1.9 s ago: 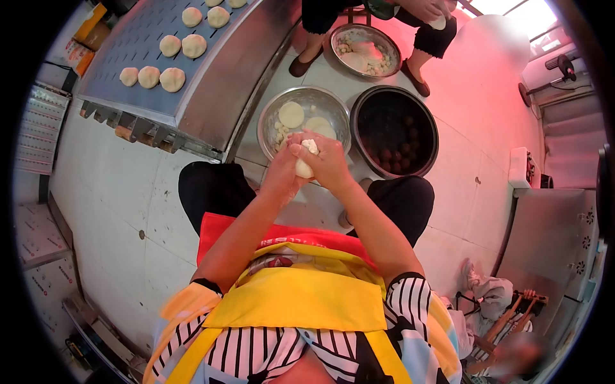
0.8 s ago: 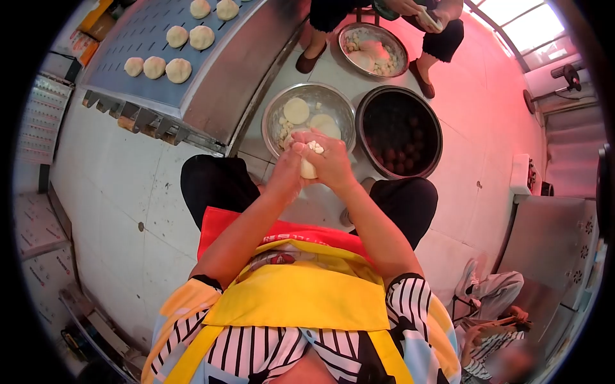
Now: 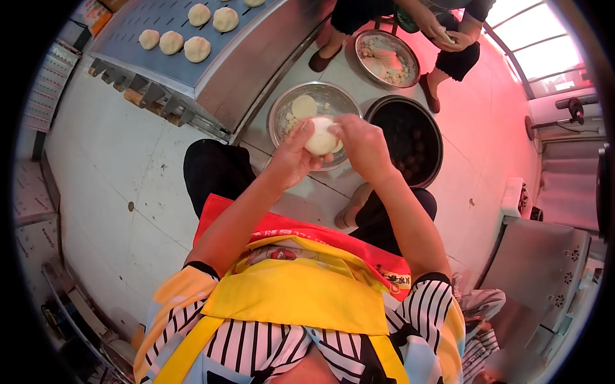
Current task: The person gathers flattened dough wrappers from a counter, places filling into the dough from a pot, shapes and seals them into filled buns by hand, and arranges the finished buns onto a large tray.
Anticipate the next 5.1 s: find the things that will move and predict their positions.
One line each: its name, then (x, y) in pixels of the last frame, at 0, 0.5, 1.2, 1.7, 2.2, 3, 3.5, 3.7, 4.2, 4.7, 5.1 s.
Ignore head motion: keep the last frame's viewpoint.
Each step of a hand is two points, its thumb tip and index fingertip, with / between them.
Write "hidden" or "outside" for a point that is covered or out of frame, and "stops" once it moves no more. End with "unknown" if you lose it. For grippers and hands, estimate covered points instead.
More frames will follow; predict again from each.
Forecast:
white filled dough bun: (321, 136) (305, 116) (297, 122) (300, 130) (315, 139) (319, 134) (319, 138) (310, 140) (299, 131) (303, 129) (297, 138)
left hand: (305, 121)/(327, 129) (307, 121)/(307, 100) (270, 105)/(306, 110) (270, 105)/(309, 116) (289, 108)/(321, 121) (291, 106)/(328, 118) (293, 107)/(327, 125) (287, 102)/(322, 125) (271, 104)/(315, 124) stops
right hand: (329, 134)/(334, 127) (332, 112)/(333, 117) (319, 112)/(321, 89) (311, 136)/(310, 103) (333, 127)/(308, 111) (299, 158)/(319, 114) (297, 147)/(314, 119) (299, 154)/(302, 112) (280, 150)/(295, 113) (280, 146)/(301, 110) (284, 160)/(288, 113)

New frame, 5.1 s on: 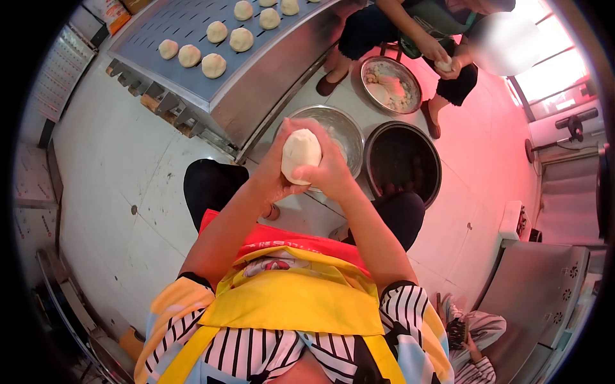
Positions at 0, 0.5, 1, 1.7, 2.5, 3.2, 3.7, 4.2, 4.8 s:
white filled dough bun: (301, 155) (304, 152) (305, 153) (294, 160) (263, 161) (224, 73) (195, 21) (191, 27) (192, 29)
left hand: (280, 120)/(315, 145) (282, 121)/(319, 138) (287, 122)/(321, 137) (275, 125)/(309, 141) (233, 141)/(269, 136) (193, 81)/(229, 66) (271, 134)/(271, 124) (261, 132)/(257, 126) (275, 127)/(273, 130)
right hand: (289, 173)/(295, 132) (286, 169)/(303, 129) (286, 166)/(306, 131) (276, 172)/(286, 139) (246, 179)/(253, 138) (228, 79)/(223, 60) (192, 24)/(193, 17) (193, 30)/(187, 26) (195, 30)/(187, 29)

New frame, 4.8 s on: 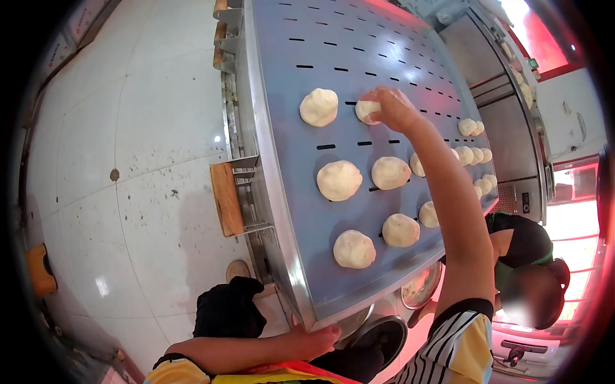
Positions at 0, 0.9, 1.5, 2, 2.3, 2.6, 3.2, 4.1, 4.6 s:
round dough wrapper: (332, 313) (332, 313) (332, 313) (332, 313) (332, 313) (332, 313) (334, 316) outside outside
left hand: (338, 344)/(332, 335) (324, 351)/(331, 338) (331, 357)/(328, 342) (325, 366)/(325, 355) (341, 360)/(347, 342) (343, 352)/(347, 335) (392, 361)/(391, 335) unknown
right hand: (371, 118)/(364, 100) (363, 116)/(372, 99) (362, 114)/(374, 86) (421, 292)/(430, 278) (356, 330)/(360, 325) (334, 316)/(344, 308) (331, 330)/(335, 324) outside outside

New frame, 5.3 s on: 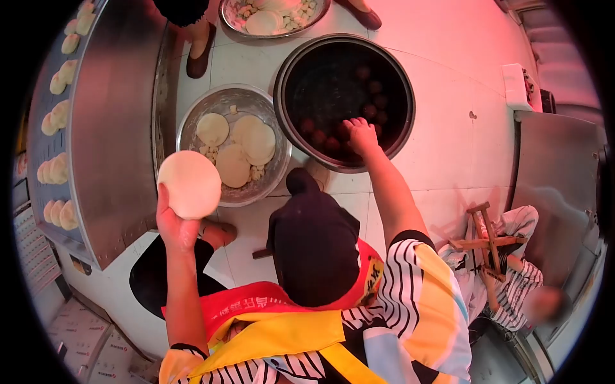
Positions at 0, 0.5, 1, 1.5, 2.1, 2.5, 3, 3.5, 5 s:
round dough wrapper: (189, 184) (216, 170) (172, 247) (170, 312) (172, 315) (172, 309) (177, 307) (185, 305) (194, 283)
dark brown filling ball: hidden (337, 117) (181, 235) (166, 307) (170, 302) (171, 296) (176, 294) (188, 294) (194, 276)
left hand: (159, 185)/(177, 169) (181, 172)/(202, 159) (147, 235)/(166, 211) (158, 314)/(157, 285) (164, 310)/(156, 280) (167, 301)/(158, 272) (167, 298)/(161, 269) (180, 295)/(174, 269) (189, 275)/(185, 250)
right hand: (349, 133)/(346, 124) (335, 125)/(334, 109) (196, 247)/(176, 217) (166, 276)/(173, 272) (163, 291)/(166, 286) (166, 292)/(169, 286) (177, 292)/(175, 286) (186, 289)/(183, 281) (195, 275)/(195, 268)

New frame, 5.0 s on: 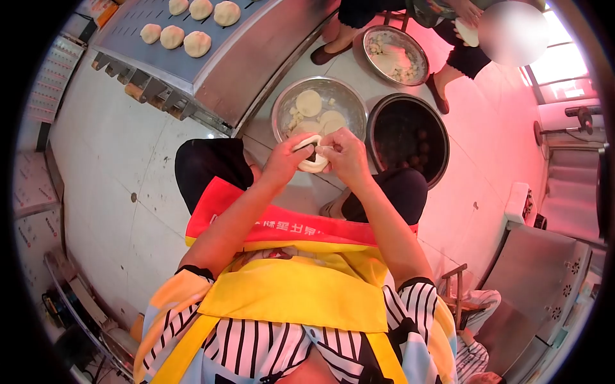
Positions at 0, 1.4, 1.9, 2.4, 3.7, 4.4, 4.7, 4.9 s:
round dough wrapper: (311, 155) (310, 147) (311, 139) (306, 146) (301, 145) (316, 147) (313, 149) (307, 157)
dark brown filling ball: (310, 153) (313, 140) hidden hidden hidden hidden hidden hidden
left hand: (312, 147)/(316, 134) (309, 143)/(309, 129) (300, 129)/(305, 116) (284, 116)/(310, 124) (300, 114)/(316, 129) (300, 110)/(328, 121) (305, 114)/(328, 128) (302, 114)/(326, 130)
right hand: (319, 150)/(322, 146) (320, 148)/(322, 144) (320, 136)/(322, 130) (314, 144)/(314, 138) (307, 145)/(317, 119) (300, 139)/(308, 122) (296, 140)/(302, 130) (292, 149)/(295, 136)

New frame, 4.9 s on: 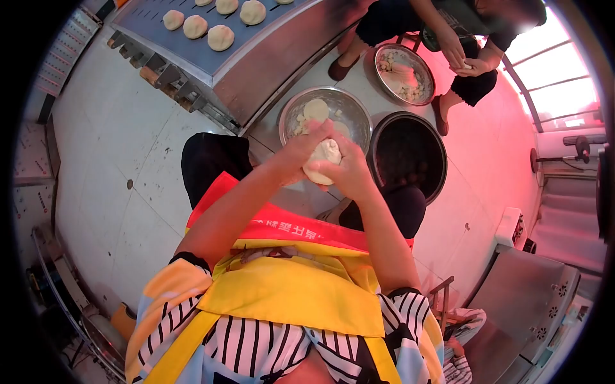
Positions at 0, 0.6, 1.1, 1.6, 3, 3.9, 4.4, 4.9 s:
round dough wrapper: (323, 161) (320, 167) (326, 160) (327, 161) (323, 159) (320, 159) (320, 158) (313, 150)
left hand: (321, 120)/(341, 138) (323, 128)/(342, 148) (322, 124)/(342, 137) (319, 125)/(339, 138) (321, 129)/(336, 136) (314, 127)/(331, 134) (315, 123)/(334, 138) (293, 113)/(321, 128)
right hand: (313, 151)/(315, 141) (312, 154)/(311, 142) (316, 147)/(316, 139) (314, 147)/(313, 137) (313, 145)/(314, 132) (309, 146)/(310, 132) (308, 145)/(309, 128) (314, 149)/(326, 140)

